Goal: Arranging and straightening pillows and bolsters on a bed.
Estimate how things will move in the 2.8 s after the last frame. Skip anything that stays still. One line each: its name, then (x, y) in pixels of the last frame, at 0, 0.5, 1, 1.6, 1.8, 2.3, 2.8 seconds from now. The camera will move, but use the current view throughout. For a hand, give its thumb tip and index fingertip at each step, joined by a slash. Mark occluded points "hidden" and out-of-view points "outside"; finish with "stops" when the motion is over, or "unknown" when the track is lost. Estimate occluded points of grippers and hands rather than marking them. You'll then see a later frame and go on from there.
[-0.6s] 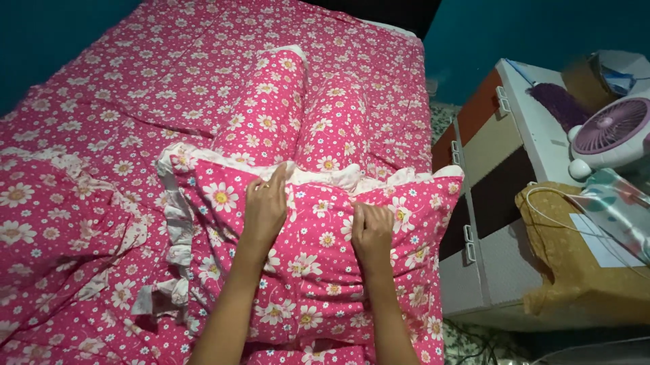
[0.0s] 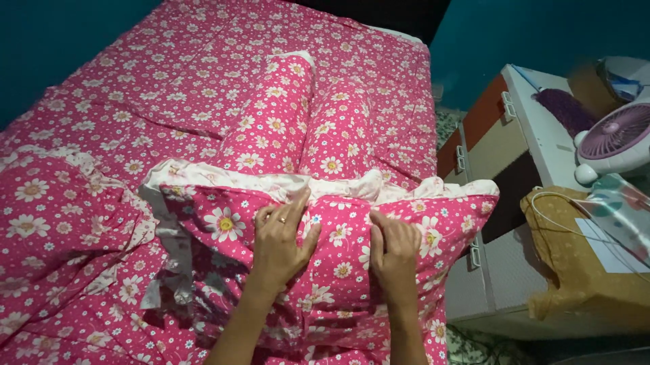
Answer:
pink floral pillow with white ruffle: (323, 259) (317, 255) (313, 251) (316, 249) (318, 252) (322, 256) (340, 173)
left hand: (317, 223)/(304, 188) (293, 206)/(289, 170) (304, 200)/(315, 168) (301, 196)/(305, 182) (306, 201)/(307, 193) (307, 204)/(283, 184) (317, 122)/(296, 130)
right hand: (374, 228)/(372, 215) (318, 219)/(312, 207) (316, 221)/(314, 218) (351, 182)/(344, 172) (369, 181)/(372, 178) (371, 201)/(382, 195) (449, 145)/(454, 147)

